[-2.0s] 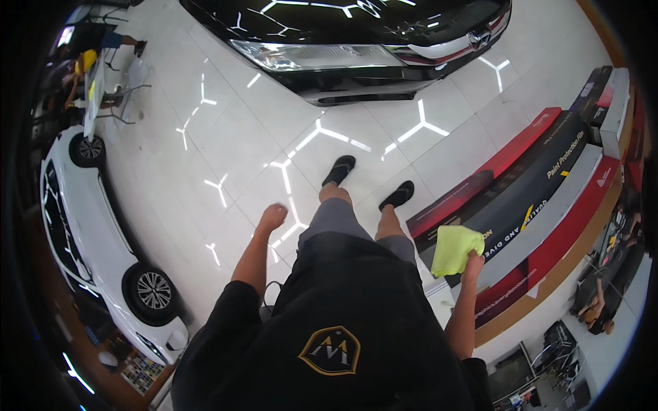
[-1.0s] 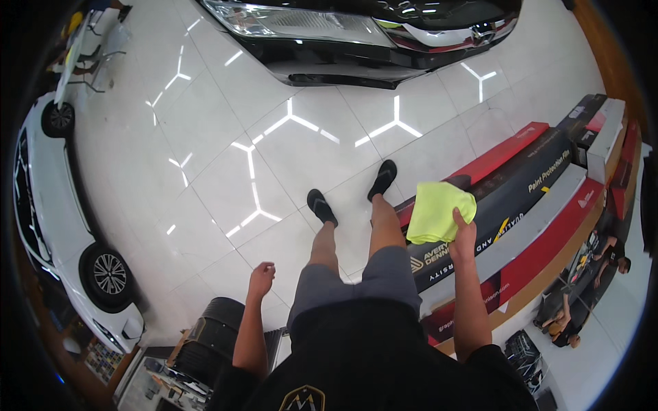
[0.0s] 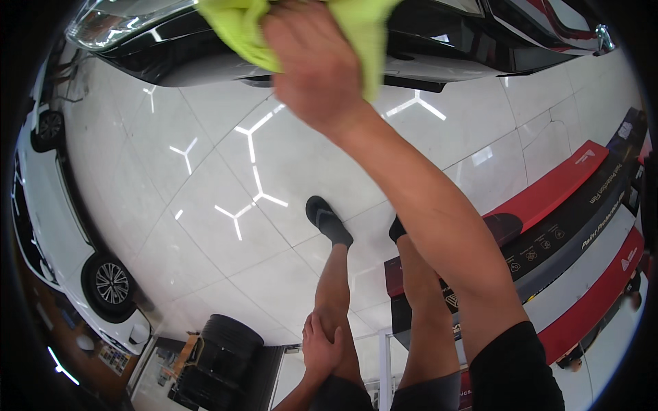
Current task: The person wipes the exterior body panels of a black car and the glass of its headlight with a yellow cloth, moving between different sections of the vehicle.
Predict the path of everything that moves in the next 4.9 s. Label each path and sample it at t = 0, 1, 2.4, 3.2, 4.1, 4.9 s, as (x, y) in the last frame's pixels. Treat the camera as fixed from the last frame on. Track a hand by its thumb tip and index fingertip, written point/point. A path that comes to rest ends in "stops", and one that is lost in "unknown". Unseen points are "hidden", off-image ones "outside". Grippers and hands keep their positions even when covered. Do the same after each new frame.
yellow microfiber cloth: (298, 26) (266, 41) (306, 33) (251, 13) (125, 82) (490, 283)
left hand: (338, 332)/(311, 313) (330, 330)/(302, 308) (330, 327)/(300, 304) (329, 328)/(300, 307) (312, 327)/(287, 311) (259, 339)/(259, 334)
right hand: (295, 55)/(276, 28) (278, 57)/(268, 21) (301, 35)/(290, 9) (260, 54)/(241, 36) (120, 109)/(124, 104) (507, 293)/(516, 276)

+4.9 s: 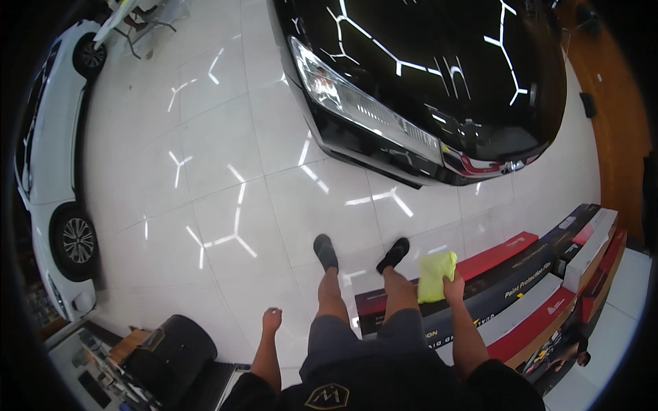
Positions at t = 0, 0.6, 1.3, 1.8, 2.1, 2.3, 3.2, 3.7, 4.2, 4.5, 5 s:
yellow microfiber cloth: (436, 275) (503, 291) (558, 247) (566, 231) (586, 207) (583, 203) (548, 193) (548, 160) (546, 146) (543, 141) (546, 151)
left hand: (282, 305)/(280, 304) (418, 265)/(410, 259) (503, 226)/(494, 223) (532, 219)/(525, 218) (556, 227)/(548, 227) (572, 221)/(565, 220) (534, 261)/(530, 260) (520, 277)/(516, 278) (523, 262)/(518, 261) (523, 257)/(517, 255) (526, 257)/(521, 255)
right hand: (445, 280)/(449, 274) (512, 294)/(511, 289) (566, 253)/(562, 250) (574, 231)/(572, 230) (589, 210)/(587, 209) (587, 203)/(585, 202) (552, 192)/(549, 190) (551, 162)/(549, 160) (542, 154)/(543, 148) (549, 137)/(552, 133) (548, 143)/(547, 140)

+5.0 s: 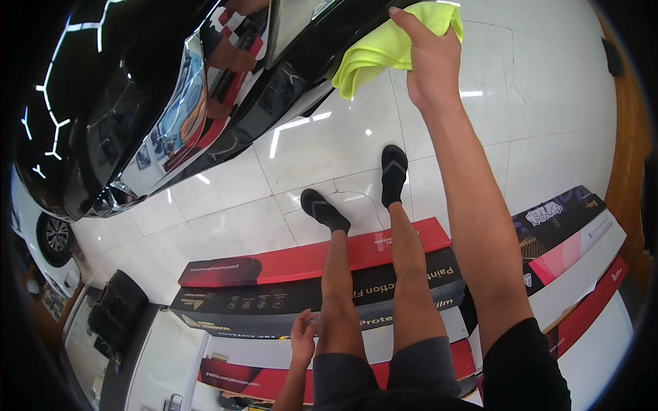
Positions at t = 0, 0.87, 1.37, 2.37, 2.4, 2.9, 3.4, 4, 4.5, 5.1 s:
yellow microfiber cloth: (396, 43) (388, 43) (388, 44) (387, 41) (387, 41) outside hidden (512, 227) (347, 220) (175, 247)
left hand: (315, 323)/(311, 311) (320, 318)/(315, 306) (320, 318)/(314, 306) (320, 316)/(313, 303) (321, 316)/(313, 302) (320, 314)/(312, 302) (323, 317)/(314, 306) (323, 360)/(324, 351) (266, 363)/(266, 356) (165, 346)/(167, 340)
right hand: (397, 8)/outside (379, 10)/(395, 2) (378, 11)/(401, 9) (379, 11)/(402, 10) (383, 10)/(402, 10) (347, 31)/outside unknown

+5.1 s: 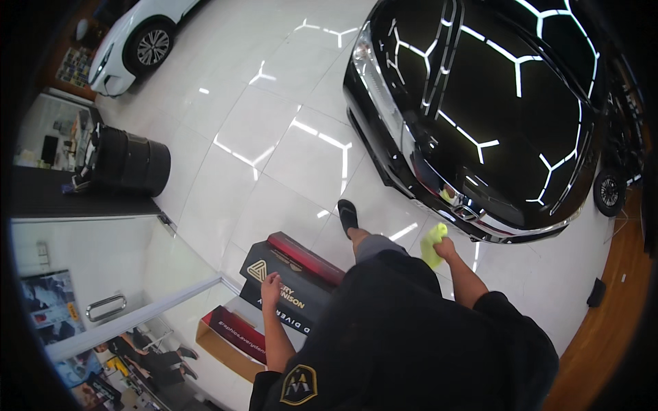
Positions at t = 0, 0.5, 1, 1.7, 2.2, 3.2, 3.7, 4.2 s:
yellow microfiber cloth: (434, 245) (325, 139) (333, 187) (296, 84) (250, 136) (242, 132) (280, 115) (357, 58)
left hand: (279, 276)/(279, 273) (243, 256)/(246, 257) (178, 131)/(181, 134) (198, 90)/(199, 95) (229, 39)/(232, 42) (227, 51)/(229, 54) (227, 74)/(230, 74) (233, 62)/(237, 62)
right hand: (434, 245)/(438, 241) (339, 143)/(344, 141) (335, 177)/(344, 181) (297, 91)/(304, 94) (258, 132)/(262, 141) (239, 132)/(241, 138) (283, 115)/(285, 119) (359, 56)/(361, 59)

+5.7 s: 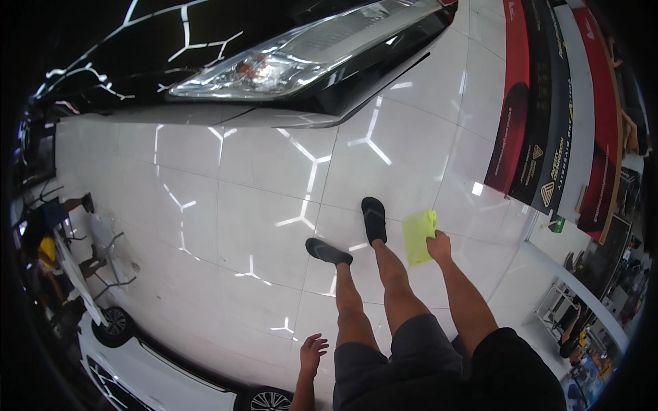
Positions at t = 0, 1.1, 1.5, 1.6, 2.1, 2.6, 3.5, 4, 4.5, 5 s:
yellow microfiber cloth: (419, 235) (478, 221) (439, 201) (436, 200) (439, 151) (430, 80) (417, 42) (405, 45) (408, 39) (377, 74)
left hand: (320, 340)/(321, 336) (314, 364)/(317, 366) (313, 368)/(315, 358) (302, 366)/(301, 355) (362, 299)/(334, 294) (382, 263)/(343, 257) (374, 263)/(337, 257) (373, 265)/(336, 258) (379, 264)/(341, 259) (388, 278)/(353, 276)
right hand: (429, 238)/(432, 235) (480, 222)/(480, 218) (454, 212)/(455, 205) (452, 212)/(452, 203) (452, 151)/(445, 147) (442, 71)/(439, 73) (419, 25)/(425, 28) (405, 32)/(415, 39) (404, 38)/(414, 37) (356, 87)/(369, 73)

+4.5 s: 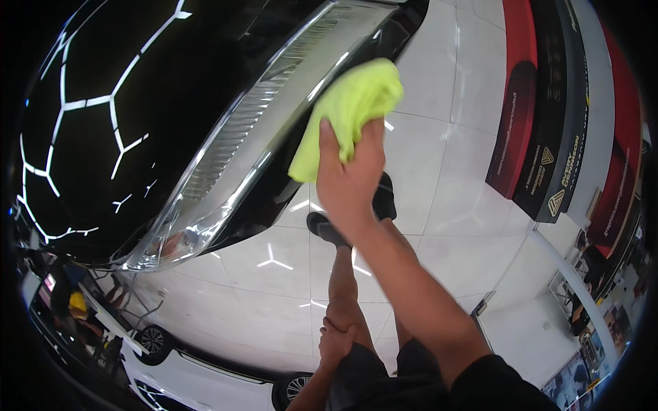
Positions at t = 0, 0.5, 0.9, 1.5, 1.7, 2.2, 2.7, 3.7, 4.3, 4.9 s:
yellow microfiber cloth: (345, 111) (309, 174) (275, 368) (349, 353) (301, 350) (161, 312) (144, 359) (194, 383) (182, 377) (183, 372)
left hand: (354, 327)/(323, 319) (363, 339)/(335, 331) (329, 368)/(324, 359) (252, 381)/(254, 377) (228, 376)/(226, 368) (214, 377)/(218, 373) (147, 361)/(148, 354) (195, 385)/(197, 385) (186, 382)/(187, 381) (183, 373)/(186, 373)
right hand: (337, 115)/(358, 98) (285, 202)/(298, 173) (280, 355)/(280, 340) (361, 360)/(370, 347) (310, 358)/(313, 346) (165, 320)/(162, 307) (149, 366)/(145, 363) (156, 372)/(156, 370) (155, 369)/(155, 366) (144, 355)/(144, 352)

